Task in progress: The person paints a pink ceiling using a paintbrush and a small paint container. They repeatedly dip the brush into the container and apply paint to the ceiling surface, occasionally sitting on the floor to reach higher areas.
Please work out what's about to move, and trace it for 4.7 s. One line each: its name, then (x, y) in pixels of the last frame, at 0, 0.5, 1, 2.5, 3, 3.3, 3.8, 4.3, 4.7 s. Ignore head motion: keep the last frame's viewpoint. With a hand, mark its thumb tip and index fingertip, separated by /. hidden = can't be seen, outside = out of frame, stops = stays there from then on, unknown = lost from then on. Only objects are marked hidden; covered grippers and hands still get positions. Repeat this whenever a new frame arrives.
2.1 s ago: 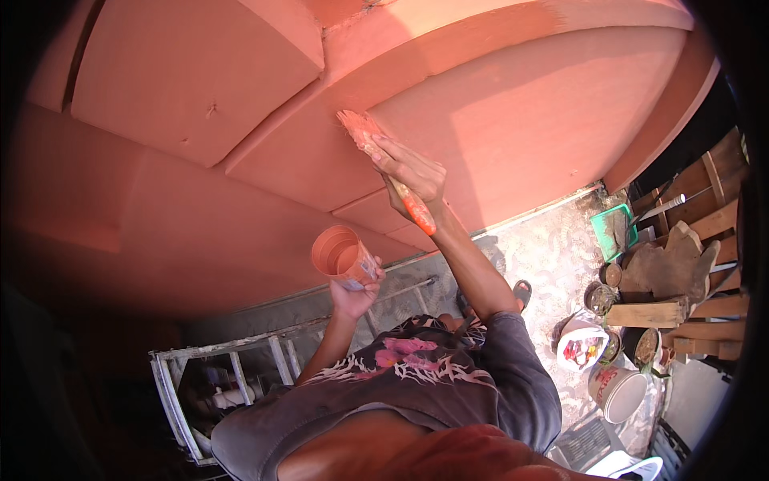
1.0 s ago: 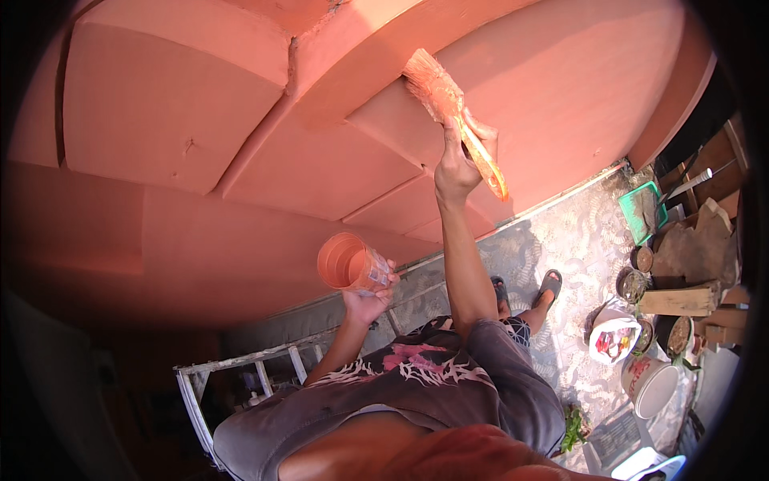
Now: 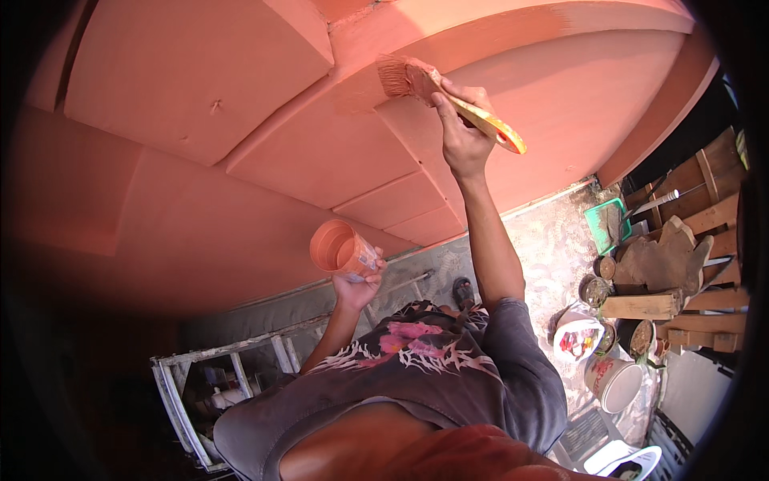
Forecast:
paintbrush with orange-tipped handle: (447, 100) (549, 62) (626, 53) (637, 34) (605, 48) (641, 39) (635, 56) (606, 36) (555, 69)
small orange plastic paint cup: (344, 251) (356, 240) (417, 197) (477, 184) (465, 191) (461, 199) (461, 200) (464, 197) (457, 203)
left hand: (340, 254)/(365, 241) (352, 244)/(378, 230) (410, 199)/(440, 188) (468, 186)/(494, 175) (458, 194)/(484, 181) (456, 199)/(480, 186) (457, 201)/(479, 187) (462, 199)/(481, 183) (454, 206)/(473, 189)
right hand: (435, 96)/(441, 85) (542, 57)/(544, 47) (622, 46)/(627, 43) (632, 29)/(635, 25) (588, 43)/(598, 32) (637, 32)/(642, 32) (622, 45)/(628, 44) (597, 28)/(600, 25) (551, 68)/(550, 55)

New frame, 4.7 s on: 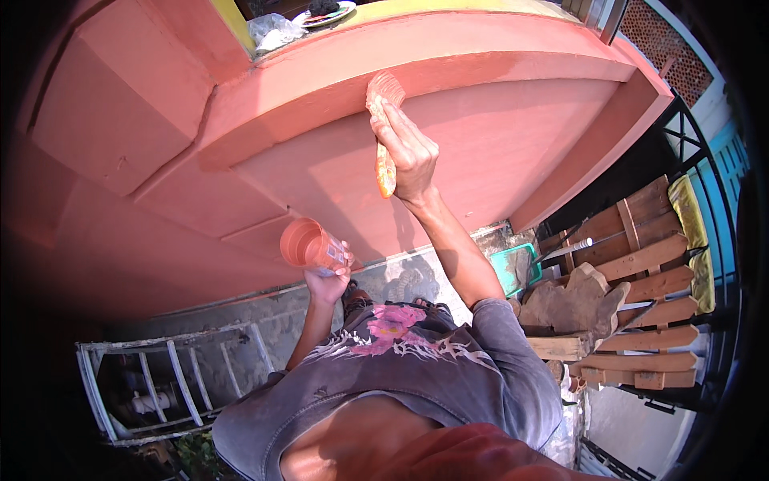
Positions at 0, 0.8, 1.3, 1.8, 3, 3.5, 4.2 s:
paintbrush with orange-tipped handle: (384, 132) (358, 141) (485, 100) (515, 117) (317, 184) (426, 128) (590, 109)
small orange plastic paint cup: (312, 247) (315, 242) (317, 242) (323, 238) (289, 250) (278, 252) (350, 214)
left hand: (310, 249)/(329, 236) (313, 244)/(332, 230) (314, 245)/(333, 231) (316, 239)/(343, 226) (285, 253)/(312, 241) (275, 256)/(297, 244) (344, 212)/(371, 202)
right hand: (383, 132)/(379, 119) (351, 137)/(350, 130) (478, 94)/(481, 89) (508, 111)/(515, 109) (311, 182)/(310, 177) (416, 119)/(422, 120) (587, 101)/(591, 103)

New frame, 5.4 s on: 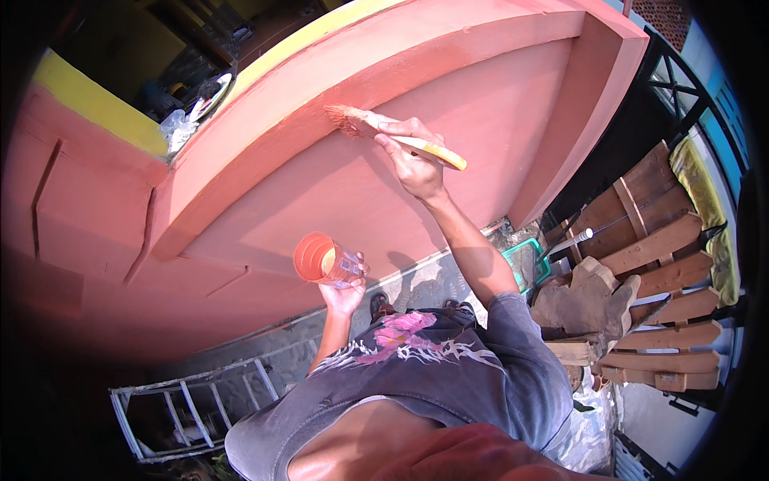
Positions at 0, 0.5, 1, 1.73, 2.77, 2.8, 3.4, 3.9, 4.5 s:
paintbrush with orange-tipped handle: (395, 136) (358, 158) (448, 129) (473, 112) (391, 116) (411, 105) (376, 118) (398, 112) (469, 77)
small orange plastic paint cup: (326, 261) (318, 268) (317, 274) (310, 284) (318, 283) (318, 282) (321, 280) (322, 290) (315, 294)
left hand: (321, 260)/(344, 248) (311, 268)/(334, 255) (312, 274)/(334, 260) (306, 285)/(326, 271) (314, 282)/(332, 267) (314, 282)/(332, 267) (316, 281)/(334, 266) (319, 291)/(335, 276) (311, 295)/(327, 280)
right hand: (378, 141)/(382, 131) (350, 163)/(345, 157) (437, 121)/(444, 118) (455, 103)/(462, 99) (378, 113)/(380, 107) (395, 99)/(400, 95) (359, 115)/(361, 107) (387, 103)/(387, 101) (465, 71)/(476, 71)

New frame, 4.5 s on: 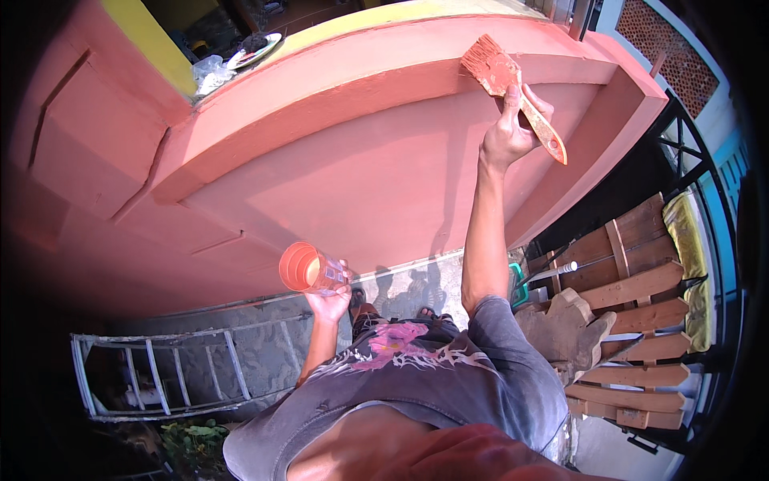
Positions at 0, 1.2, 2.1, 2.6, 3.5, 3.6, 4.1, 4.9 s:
paintbrush with orange-tipped handle: (514, 93) (447, 97) (522, 86) (485, 103) (475, 149) (475, 167) (393, 235) (315, 290)
small orange plastic paint cup: (310, 269) (312, 280) (318, 272) (314, 263) (338, 251) (347, 247) (368, 265) (341, 292)
left hand: (305, 270)/(326, 257) (307, 282)/(327, 266) (313, 273)/(334, 258) (312, 261)/(333, 251) (334, 248)/(359, 242) (341, 246)/(367, 239) (343, 259)/(376, 254) (304, 283)/(334, 271)
right hand: (512, 86)/(521, 89) (433, 89)/(445, 86) (515, 82)/(524, 80) (481, 103)/(480, 96) (464, 146)/(469, 143) (473, 164)/(475, 159) (388, 235)/(394, 225) (308, 293)/(312, 290)

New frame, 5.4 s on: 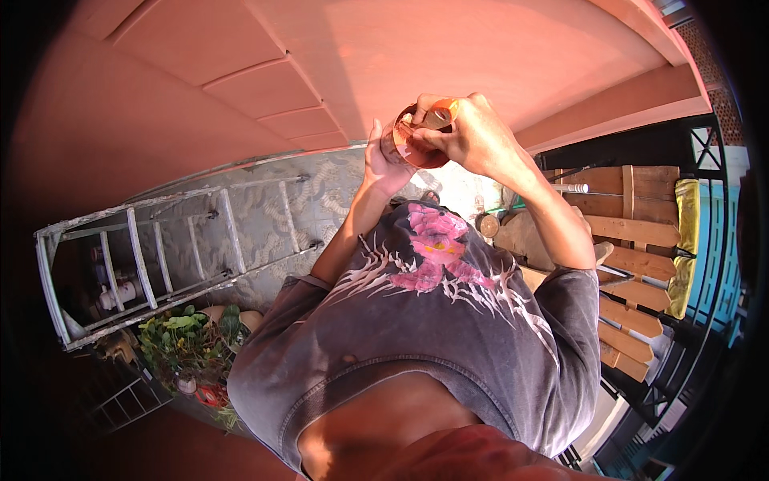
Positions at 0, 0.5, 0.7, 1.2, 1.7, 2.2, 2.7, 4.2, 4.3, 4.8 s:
paintbrush with orange-tipped handle: (433, 121) (471, 113) (478, 120) (495, 139) (523, 133) (546, 138) (571, 126) (680, 99) (679, 93) (672, 81)
small orange plastic paint cup: (416, 137) (435, 139) (444, 141) (464, 151) (465, 139) (470, 136) (469, 130) (512, 65) stops
left hand: (372, 120)/(410, 112) (385, 118)/(431, 116) (398, 120)/(437, 119) (431, 126)/(457, 130) (424, 123)/(453, 120) (429, 118)/(459, 122) (430, 112)/(460, 116) (503, 59)/(524, 66) stops
right hand: (423, 133)/(428, 122) (457, 118)/(464, 114) (475, 128)/(481, 122) (496, 146)/(492, 130) (515, 121)/(521, 126) (541, 132)/(550, 135) (555, 118)/(565, 125) (677, 94)/(682, 97) (676, 87)/(681, 89) (670, 73)/(676, 77)

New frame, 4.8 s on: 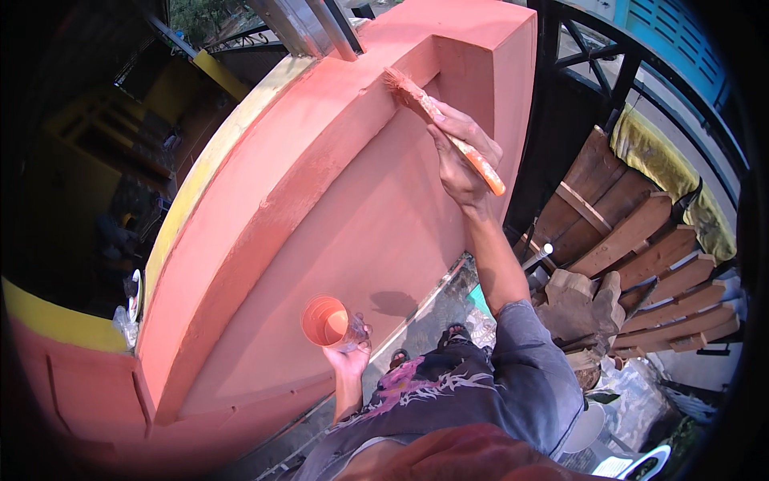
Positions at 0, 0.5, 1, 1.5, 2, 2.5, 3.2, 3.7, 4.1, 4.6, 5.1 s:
paintbrush with orange-tipped handle: (442, 125) (450, 111) (428, 149) (452, 125) (360, 200) (333, 229) (365, 204) (387, 156) (281, 290) (323, 211) (347, 198)
small orange plastic paint cup: (333, 325) (339, 318) (334, 324) (334, 334) (334, 337) (327, 346) (324, 351) (325, 351) (325, 353) stops
left hand: (323, 324)/(344, 309) (331, 318)/(353, 303) (326, 326)/(348, 311) (325, 335)/(346, 319) (327, 340)/(346, 323) (320, 350)/(336, 332) (318, 356)/(333, 337) (319, 356)/(332, 337) (318, 357)/(331, 338) (317, 361)/(332, 342) (314, 364)/(330, 345)
right hand: (430, 116)/(436, 112) (435, 102)/(440, 99) (417, 147)/(423, 144) (440, 119)/(446, 114) (351, 208)/(349, 202) (328, 236)/(324, 232) (359, 204)/(355, 203) (382, 158)/(386, 152) (279, 289)/(269, 289) (313, 209)/(317, 204) (335, 197)/(337, 190)

